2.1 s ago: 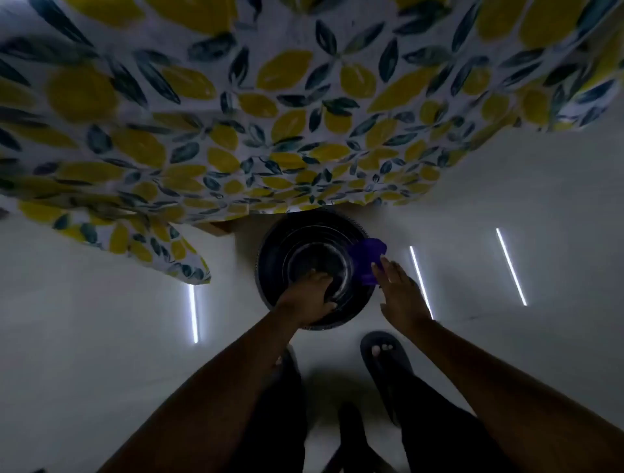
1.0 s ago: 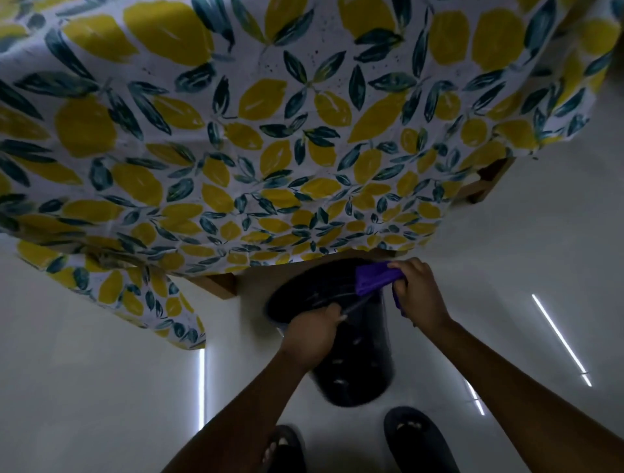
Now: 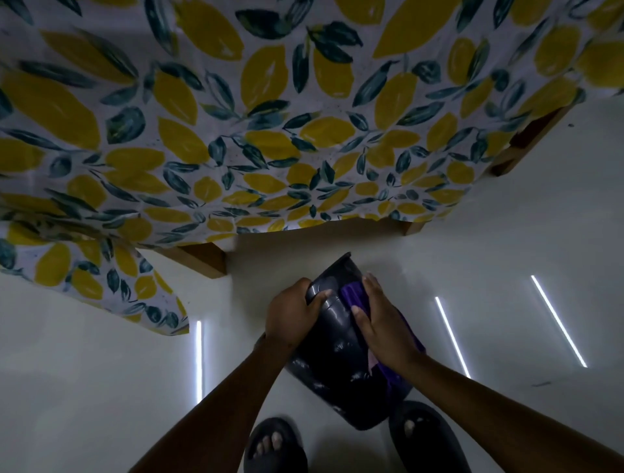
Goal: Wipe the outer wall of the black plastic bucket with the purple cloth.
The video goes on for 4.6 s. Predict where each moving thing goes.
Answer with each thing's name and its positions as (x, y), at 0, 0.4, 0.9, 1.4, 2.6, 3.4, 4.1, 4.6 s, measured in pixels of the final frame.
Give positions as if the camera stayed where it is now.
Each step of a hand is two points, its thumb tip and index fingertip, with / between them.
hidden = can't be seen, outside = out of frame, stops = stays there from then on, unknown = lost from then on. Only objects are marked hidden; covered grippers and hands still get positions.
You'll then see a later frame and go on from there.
black plastic bucket: (341, 346) (338, 348) (341, 343) (342, 344) (344, 338) (344, 338) (345, 333) (348, 325)
purple cloth: (378, 330) (368, 329) (376, 332) (374, 338) (377, 329) (371, 340) (376, 350) (374, 341)
left hand: (326, 287)/(311, 294) (321, 285)/(309, 292) (318, 284)/(310, 294) (326, 280)/(316, 290) (327, 279)/(325, 266) (319, 282)/(323, 274) (319, 275)/(318, 264) (311, 290)/(312, 286)
right hand: (354, 309)/(362, 280) (351, 305)/(352, 277) (364, 303)/(371, 278) (359, 324)/(365, 292) (359, 309)/(362, 280) (346, 350)/(326, 316) (358, 371)/(336, 340) (358, 358)/(335, 325)

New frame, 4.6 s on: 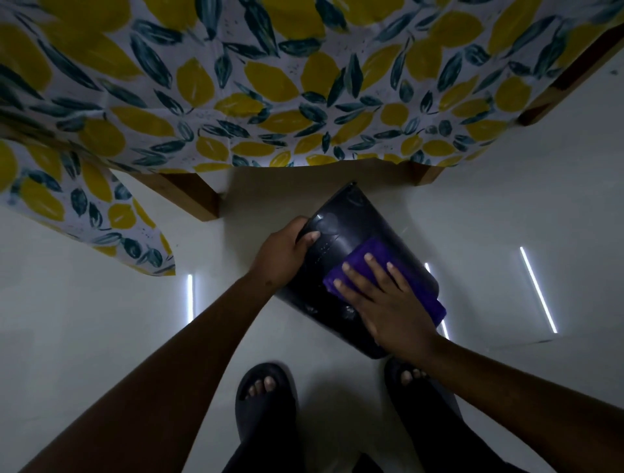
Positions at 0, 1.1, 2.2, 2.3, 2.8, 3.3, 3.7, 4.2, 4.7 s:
black plastic bucket: (356, 271) (360, 269) (363, 263) (362, 263) (356, 276) (358, 276) (359, 276) (361, 265) (368, 255)
purple cloth: (384, 289) (396, 264) (394, 276) (382, 266) (396, 268) (386, 291) (390, 291) (388, 277) (393, 267)
left hand: (317, 230)/(317, 227) (327, 225)/(326, 220) (325, 215)/(325, 210) (326, 215)/(327, 210) (324, 224)/(324, 227) (330, 215)/(330, 216) (332, 211)/(331, 216) (316, 228)/(314, 231) (329, 215)/(326, 217)
right hand: (363, 307)/(342, 270) (391, 240)/(387, 214) (366, 284)/(349, 250) (355, 264)/(337, 234) (375, 259)/(367, 229) (366, 324)/(339, 290) (366, 315)/(345, 280) (364, 289)/(341, 257) (368, 283)/(345, 253)

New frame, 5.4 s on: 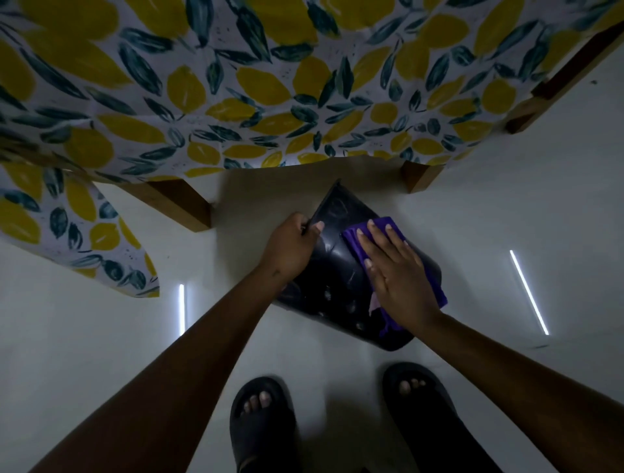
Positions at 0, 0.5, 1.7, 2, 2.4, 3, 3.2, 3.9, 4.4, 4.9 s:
black plastic bucket: (353, 273) (355, 272) (333, 309) (334, 305) (337, 300) (349, 277) (350, 277) (353, 267) stops
purple cloth: (392, 272) (365, 265) (376, 299) (366, 293) (365, 291) (389, 271) (376, 287) (381, 264) (379, 261) (375, 272)
left hand: (319, 222)/(311, 235) (312, 222)/(306, 233) (308, 243)/(304, 247) (313, 231)/(312, 236) (308, 230)/(307, 236) (314, 235)/(309, 228) (314, 231)/(311, 225) (313, 224)/(311, 218) (317, 224)/(312, 220) (323, 234)/(314, 226)
right hand: (373, 255)/(365, 225) (346, 276)/(329, 242) (360, 275)/(352, 247) (345, 275)/(332, 246) (341, 277)/(330, 248) (367, 255)/(364, 225) (348, 297)/(336, 263) (365, 246)/(363, 218) (366, 240)/(363, 215) (349, 278)/(344, 244)

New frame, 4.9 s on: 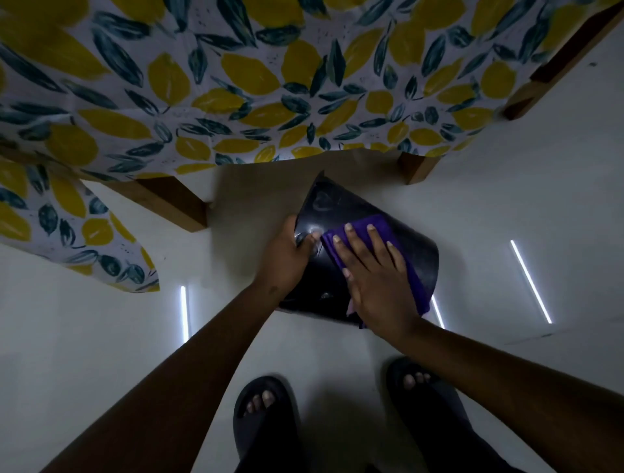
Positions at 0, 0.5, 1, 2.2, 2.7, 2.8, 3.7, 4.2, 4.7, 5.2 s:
black plastic bucket: (356, 258) (356, 250) (342, 269) (347, 265) (356, 257) (355, 261) (348, 269) (356, 256) stops
purple cloth: (375, 265) (382, 268) (371, 280) (375, 261) (394, 252) (395, 254) (370, 256) (385, 247) (372, 260) (362, 260)
left hand: (320, 227)/(311, 220) (324, 211)/(312, 202) (321, 217)/(311, 213) (323, 206)/(318, 193) (324, 226)/(315, 208) (322, 236)/(316, 222) (316, 219)/(315, 207) (317, 227)/(314, 215) (313, 219)/(312, 212) (312, 215)/(315, 213)
right hand: (349, 273)/(343, 237) (360, 277)/(349, 242) (349, 286)/(336, 252) (353, 250)/(343, 218) (375, 233)/(369, 207) (379, 232)/(376, 205) (358, 238)/(346, 209) (371, 224)/(364, 198) (359, 257)/(349, 222) (343, 265)/(332, 231)

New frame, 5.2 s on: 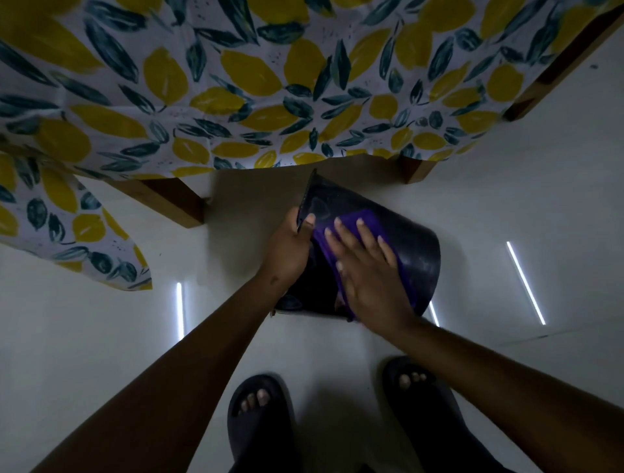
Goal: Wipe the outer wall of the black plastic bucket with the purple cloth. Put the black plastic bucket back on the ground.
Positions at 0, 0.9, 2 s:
black plastic bucket: (356, 254) (353, 276) (308, 254)
purple cloth: (361, 259) (379, 258) (374, 213)
left hand: (311, 213)/(313, 211) (309, 238)/(311, 228) (333, 344)/(332, 337)
right hand: (341, 264)/(331, 229) (356, 208)/(361, 207) (369, 241)/(362, 217)

